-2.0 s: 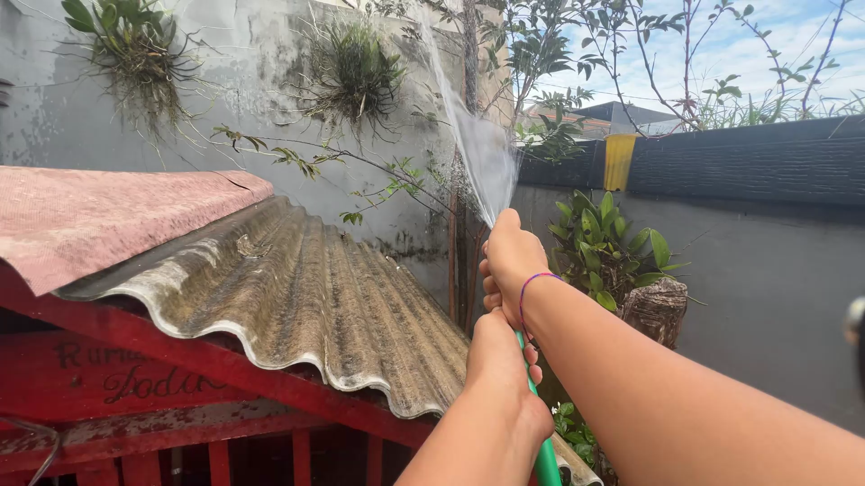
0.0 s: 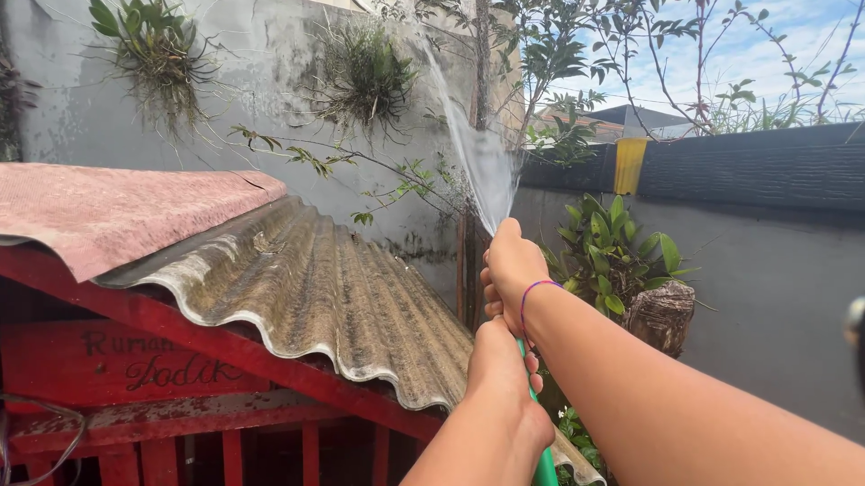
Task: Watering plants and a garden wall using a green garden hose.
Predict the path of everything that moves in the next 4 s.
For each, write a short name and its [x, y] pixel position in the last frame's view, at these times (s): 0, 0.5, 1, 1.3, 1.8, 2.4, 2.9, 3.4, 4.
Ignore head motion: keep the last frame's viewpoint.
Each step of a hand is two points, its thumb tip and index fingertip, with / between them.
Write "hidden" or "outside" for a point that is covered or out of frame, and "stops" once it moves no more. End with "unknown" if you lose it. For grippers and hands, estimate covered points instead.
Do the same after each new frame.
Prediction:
green garden hose: [535, 401] [533, 400] [523, 399] [505, 397] [449, 380] [446, 383] [446, 385] [436, 388] [435, 390]
right hand: [504, 233]/[490, 259] [504, 236]/[490, 262] [497, 239]/[482, 264] [474, 236]/[460, 265] [403, 216]/[393, 249] [401, 223]/[390, 254] [395, 225]/[385, 257] [390, 225]/[377, 258] [391, 229]/[378, 261]

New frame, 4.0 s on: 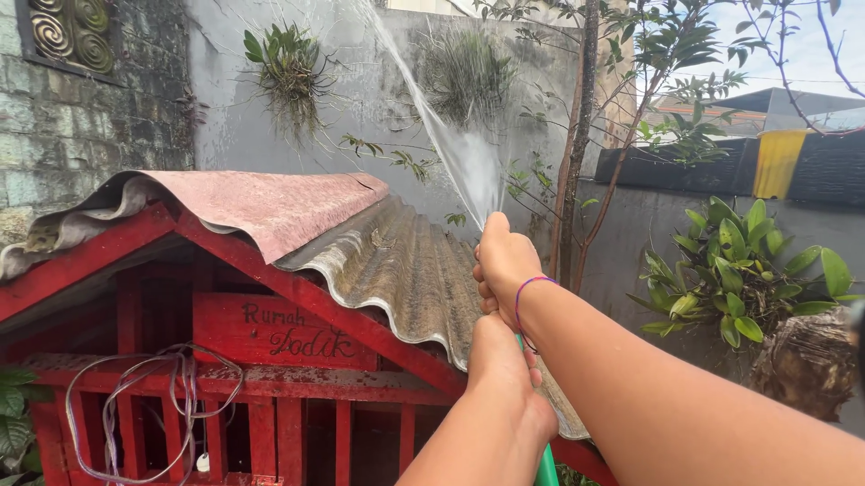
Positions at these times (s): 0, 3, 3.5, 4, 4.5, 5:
green garden hose: [532, 389] [505, 364] [506, 369] [481, 362] [346, 463] outside
right hand: [495, 226]/[480, 256] [480, 236]/[464, 265] [480, 238]/[463, 268] [442, 220]/[428, 255] [328, 265]/[310, 311] [20, 399]/outside

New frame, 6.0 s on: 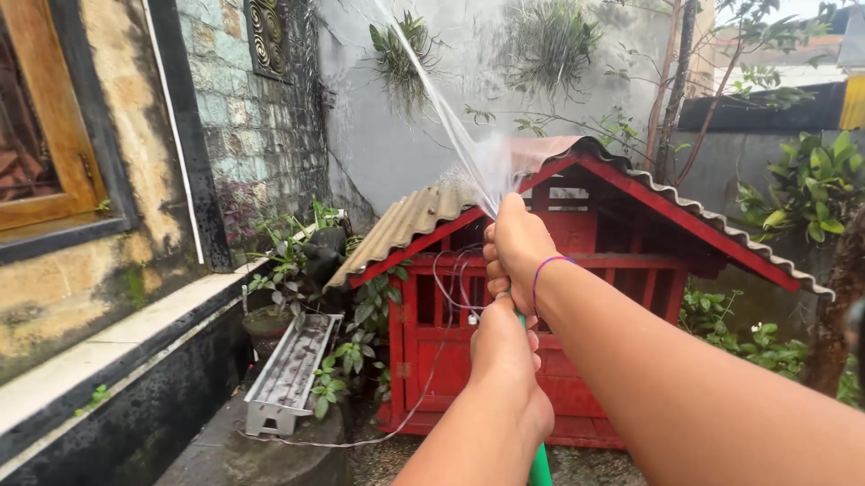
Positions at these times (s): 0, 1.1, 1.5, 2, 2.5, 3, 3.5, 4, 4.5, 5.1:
green garden hose: [522, 324] [447, 350] [449, 353] [453, 347] [451, 345] [456, 445] [461, 427] [447, 329] [426, 372] [419, 383]
left hand: [511, 288]/[523, 317] [435, 318]/[450, 343] [435, 319]/[450, 340] [410, 340]/[424, 358] [435, 307]/[452, 324] [441, 267]/[456, 282] [448, 263]/[463, 270] [437, 324]/[458, 335] [404, 364]/[428, 362] [395, 365]/[419, 362]
right hand: [505, 211]/[495, 237] [433, 238]/[422, 265] [432, 246]/[421, 271] [433, 242]/[421, 268] [442, 239]/[428, 263] [446, 178]/[432, 203] [455, 176]/[443, 193] [436, 248]/[425, 270] [391, 286]/[384, 310] [391, 291]/[381, 319]

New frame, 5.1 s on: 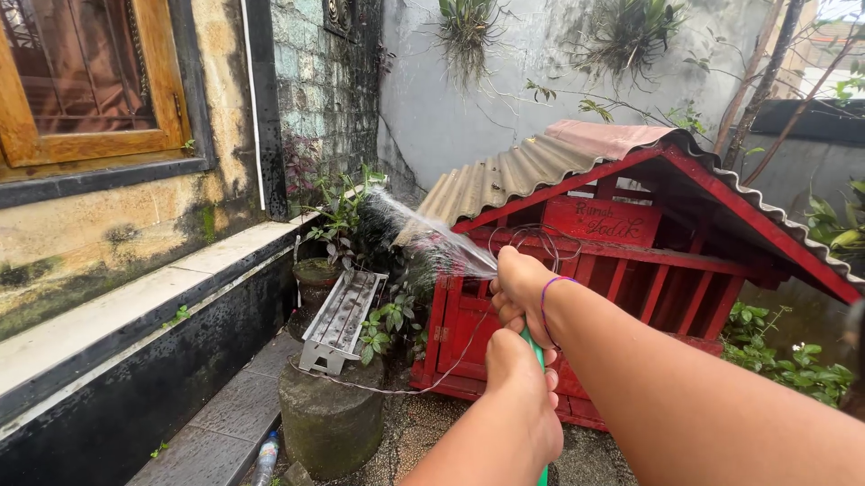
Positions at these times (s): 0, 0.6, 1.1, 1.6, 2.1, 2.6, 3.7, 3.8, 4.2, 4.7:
green garden hose: [534, 348] [529, 355] [512, 366] [496, 363] [504, 354] [513, 338] [516, 357] [517, 358] [514, 362] [515, 315]
left hand: [513, 329]/[538, 329] [512, 332]/[539, 328] [459, 364]/[484, 370] [472, 388]/[502, 404] [480, 348]/[513, 377] [488, 321]/[522, 352] [497, 336]/[524, 358] [499, 338]/[525, 360] [493, 341]/[523, 364] [495, 303]/[526, 330]
right hand: [506, 261]/[498, 285] [500, 273]/[495, 300] [503, 276]/[490, 303] [493, 271]/[479, 299] [507, 265]/[491, 291] [523, 251]/[504, 274] [524, 270]/[510, 292] [525, 271]/[511, 294] [525, 271]/[510, 295] [532, 227]/[514, 248]

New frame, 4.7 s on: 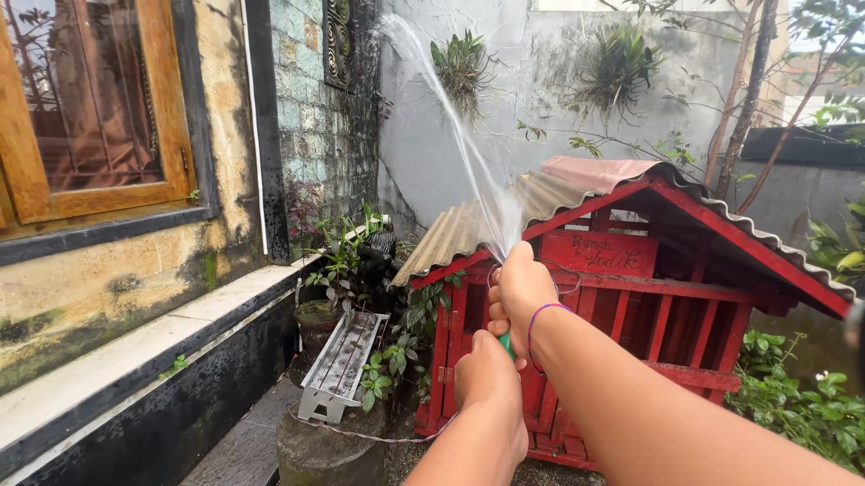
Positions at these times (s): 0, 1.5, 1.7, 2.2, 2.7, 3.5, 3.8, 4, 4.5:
green garden hose: [507, 346] [517, 369] [518, 374] [515, 370] [514, 373] [512, 364] [510, 360] [508, 355] [508, 348]
left hand: [487, 334]/[519, 360] [501, 355]/[526, 367] [499, 362]/[524, 368] [494, 356]/[521, 369] [493, 359]/[519, 372] [493, 351]/[517, 371] [492, 351]/[513, 368] [490, 347]/[508, 364] [492, 343]/[510, 359]
right hand: [518, 257]/[502, 279] [521, 281]/[509, 302] [520, 285]/[511, 308] [523, 275]/[509, 298] [522, 280]/[508, 304] [521, 268]/[504, 291] [519, 264]/[503, 287] [517, 258]/[501, 283] [520, 252]/[504, 277]

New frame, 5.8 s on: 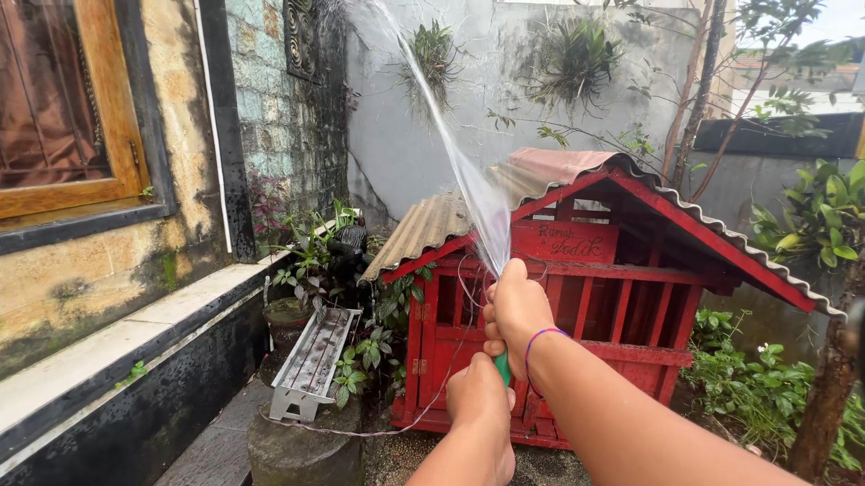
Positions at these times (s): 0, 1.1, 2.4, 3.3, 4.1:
green garden hose: [501, 367] [555, 359] [552, 347] [561, 340] [671, 393]
left hand: [483, 355]/[506, 373] [534, 347]/[560, 362] [531, 337]/[556, 355] [539, 331]/[566, 350] [653, 377]/[678, 402]
right hand: [510, 272]/[495, 296] [572, 266]/[556, 285] [570, 258]/[554, 276] [577, 249]/[563, 270] [692, 289]/[672, 308]

